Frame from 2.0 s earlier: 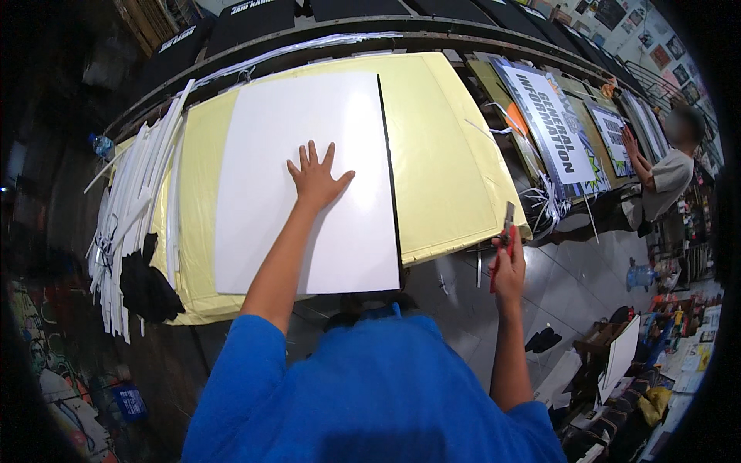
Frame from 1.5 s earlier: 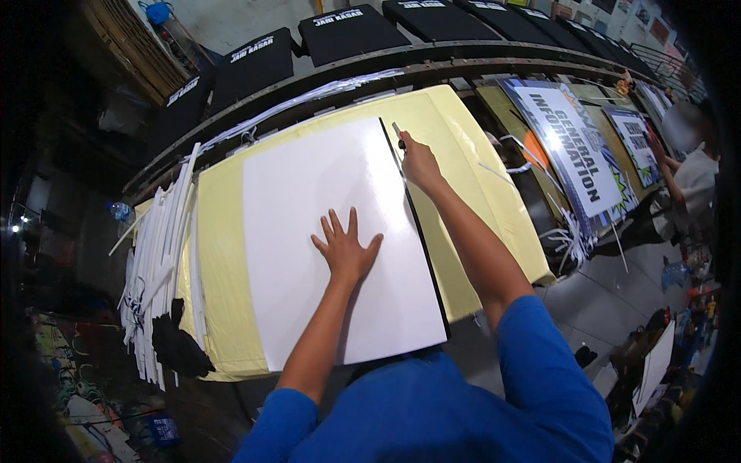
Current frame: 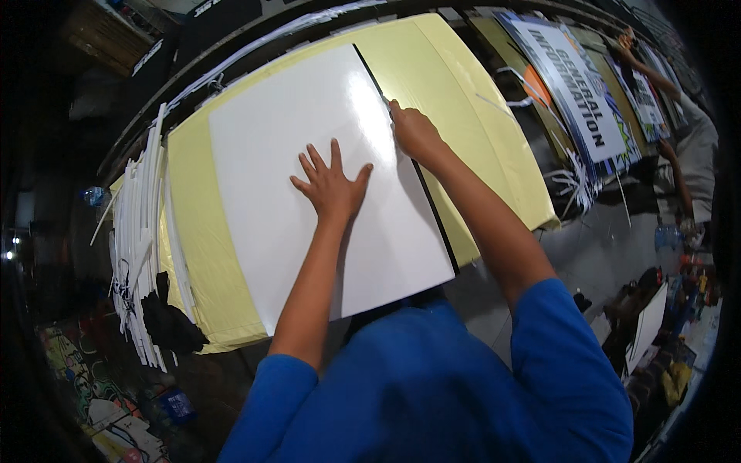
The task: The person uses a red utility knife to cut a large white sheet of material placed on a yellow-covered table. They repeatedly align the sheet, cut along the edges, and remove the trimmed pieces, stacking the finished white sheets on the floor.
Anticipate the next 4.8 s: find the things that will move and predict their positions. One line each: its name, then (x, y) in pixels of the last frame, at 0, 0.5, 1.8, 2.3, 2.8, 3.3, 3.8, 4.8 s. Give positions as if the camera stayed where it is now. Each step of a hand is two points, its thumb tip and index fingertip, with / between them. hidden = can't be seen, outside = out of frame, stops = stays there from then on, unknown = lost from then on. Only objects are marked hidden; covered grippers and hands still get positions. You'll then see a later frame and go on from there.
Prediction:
red utility knife: (391, 110) (452, 251) (353, 50) (352, 50) (428, 177) (489, 275) (474, 209) (648, 378)
long black edge strip: (417, 168) (417, 168) (417, 168) (417, 168) (417, 168) (417, 168) (414, 146) hidden
right hand: (398, 118)/(400, 109) (462, 277)/(460, 245) (359, 54)/(357, 52) (358, 56)/(358, 59) (439, 198)/(429, 170) (481, 297)/(500, 267) (462, 235)/(486, 196) (644, 371)/(663, 354)

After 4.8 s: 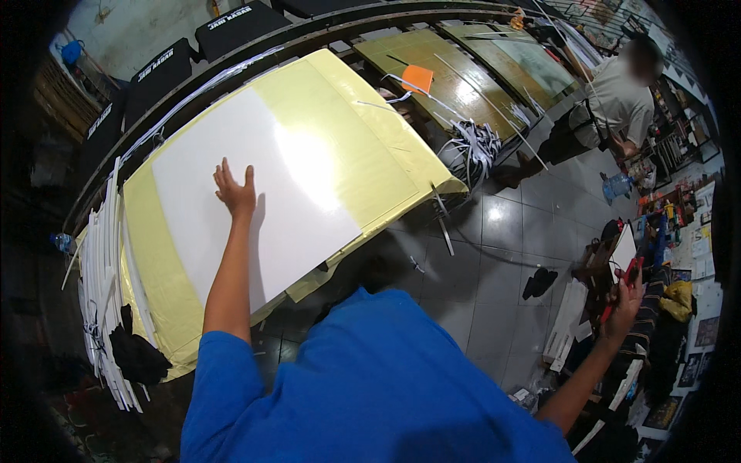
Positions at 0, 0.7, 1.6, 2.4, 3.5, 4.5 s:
red utility knife: (625, 284) (475, 149) (516, 135) (491, 294) (511, 362) (515, 361)
white board with cartoon poster front: (245, 199) (282, 181) (251, 217) (257, 230) (534, 90) (539, 98)
left hand: (252, 166)/(224, 158) (273, 281)/(243, 270) (274, 298)/(269, 273) (269, 294)/(266, 278) (467, 120)/(466, 113) (518, 101)/(512, 105)
right hand: (616, 279)/(629, 255) (475, 144)/(474, 140) (515, 126)/(515, 118) (490, 290)/(496, 280) (509, 360)/(512, 355) (512, 358)/(516, 359)

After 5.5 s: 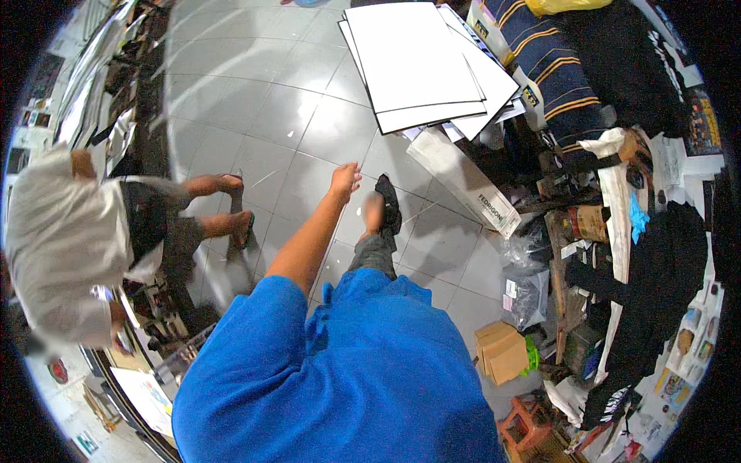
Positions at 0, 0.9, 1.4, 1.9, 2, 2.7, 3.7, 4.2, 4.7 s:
red utility knife: hidden hidden hidden hidden hidden hidden hidden (365, 338) (294, 414)
white board with black border: (411, 56) (410, 66) (411, 70) (410, 73) (413, 70) (413, 37) (331, 459) outside outside
left hand: (355, 162)/(356, 164) (378, 123)/(375, 127) (370, 131)/(368, 131) (361, 125)/(362, 130) (361, 122)/(360, 127) (338, 75)/(345, 74) outside outside outside
right hand: (454, 356)/(454, 355) (437, 334)/(436, 335) (450, 325)/(450, 327) (477, 320)/(476, 322) (483, 319)/(483, 322) (504, 303)/(504, 306) (478, 268)/(479, 267) (372, 341)/(371, 337) (299, 418)/(294, 414)

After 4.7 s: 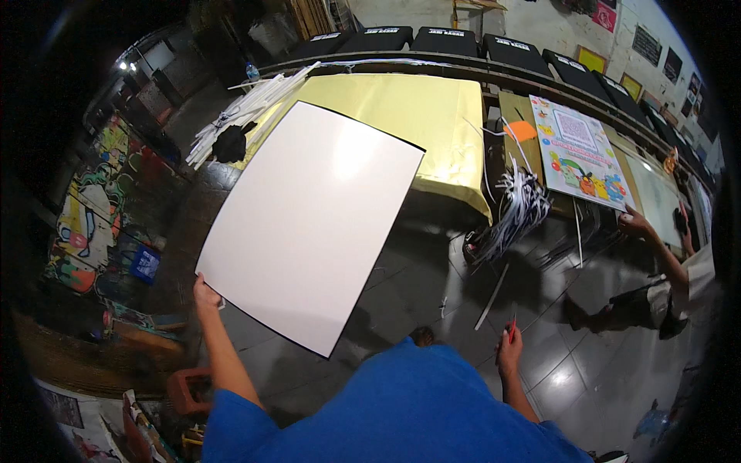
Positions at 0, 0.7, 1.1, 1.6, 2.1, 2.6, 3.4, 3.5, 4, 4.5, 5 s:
red utility knife: (512, 331) (457, 202) (427, 149) (417, 119) (421, 141) (415, 151) (422, 138) (422, 142) (450, 129) (434, 125) (424, 132)
white board with black border: (310, 222) (322, 156) (329, 146) (340, 129) (340, 127) (338, 130) (334, 130) (333, 131) (346, 126) stops
short black edge strip: (364, 122) (402, 107) (393, 108) (407, 115) (404, 112) (402, 114) (396, 132) (397, 131) (385, 93) (390, 103) (391, 106)
left hand: (198, 270)/(210, 264) (225, 137)/(232, 139) (287, 122)/(279, 111) (369, 142)/(373, 123) (366, 137)/(371, 118) (366, 140)/(371, 121) (358, 138)/(359, 124) (368, 133)/(358, 115) (357, 149)/(367, 131) (384, 143)/(374, 124) unknown
right hand: (504, 332)/(506, 326) (449, 211)/(463, 201) (426, 161)/(432, 143) (419, 127)/(422, 115) (425, 150)/(426, 135) (416, 162)/(419, 146) (420, 145)/(422, 137) (419, 146)/(421, 141) (451, 125)/(446, 135) (431, 123)/(443, 126) (423, 129)/(434, 131)

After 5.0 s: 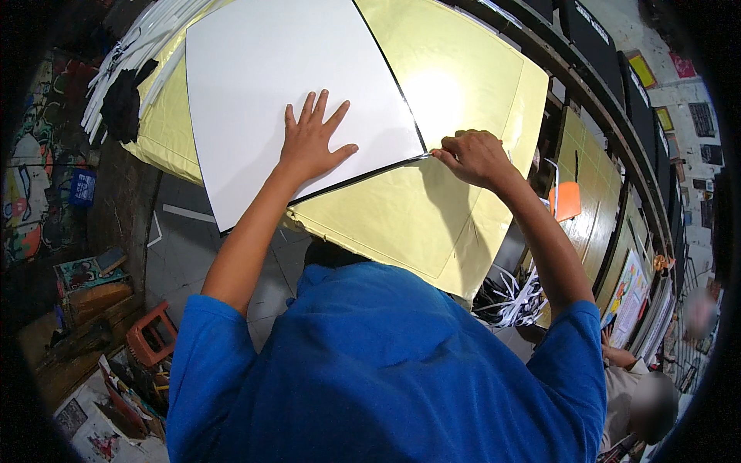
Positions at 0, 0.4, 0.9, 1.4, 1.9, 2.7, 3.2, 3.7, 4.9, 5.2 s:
red utility knife: (438, 153) (438, 150) (442, 148) (471, 141) (433, 159) (445, 149) (511, 179) (452, 133) (455, 249) (458, 178)
white board with black border: (295, 97) (296, 102) (297, 107) (298, 102) (295, 102) (294, 115) (286, 101) (277, 108) (301, 92) (307, 95)
short black edge strip: (394, 69) (396, 76) (397, 84) (398, 82) (396, 78) (395, 83) (374, 49) (365, 42) (412, 146) (414, 153)
right hand: (437, 153)/(454, 155) (433, 151)/(453, 153) (439, 148)/(459, 151) (472, 140)/(479, 156) (431, 159)/(453, 162) (444, 147)/(462, 147) (517, 176)/(502, 194) (429, 143)/(448, 153) (445, 260)/(464, 244) (450, 190)/(471, 169)

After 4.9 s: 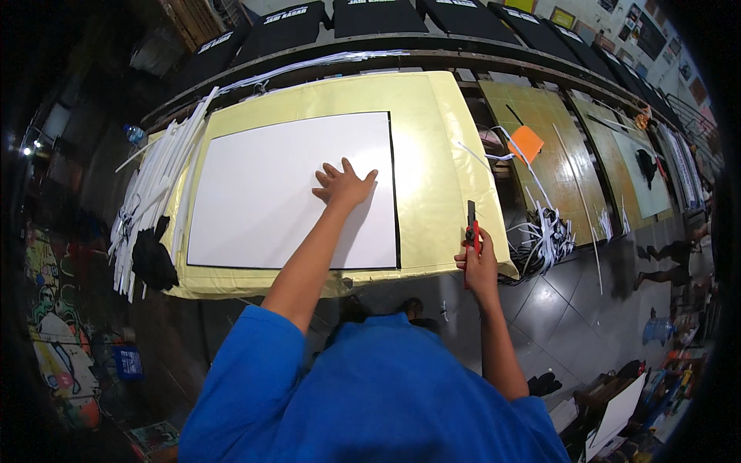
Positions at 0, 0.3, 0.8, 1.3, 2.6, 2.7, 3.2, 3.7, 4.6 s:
red utility knife: (471, 235) (437, 185) (426, 179) (395, 134) (395, 152) (397, 165) (403, 298) (415, 243) (426, 136)
white board with black border: (296, 194) (302, 196) (312, 195) hidden (315, 193) (315, 196) (318, 205) (313, 195) hidden
short black edge strip: (395, 188) (399, 192) (405, 194) (394, 146) (394, 146) (394, 146) (394, 146) (394, 146) (413, 178)
left hand: (376, 175)/(344, 159) (384, 173)/(383, 140) (379, 140)/(382, 115) unknown
right hand: (469, 247)/(475, 228) (437, 196)/(441, 173) (424, 190)/(430, 171) (404, 152)/(402, 132) (395, 169)/(399, 156) (398, 185)/(402, 168) (398, 326)/(407, 290) (411, 269)/(424, 240) (420, 153)/(432, 132)

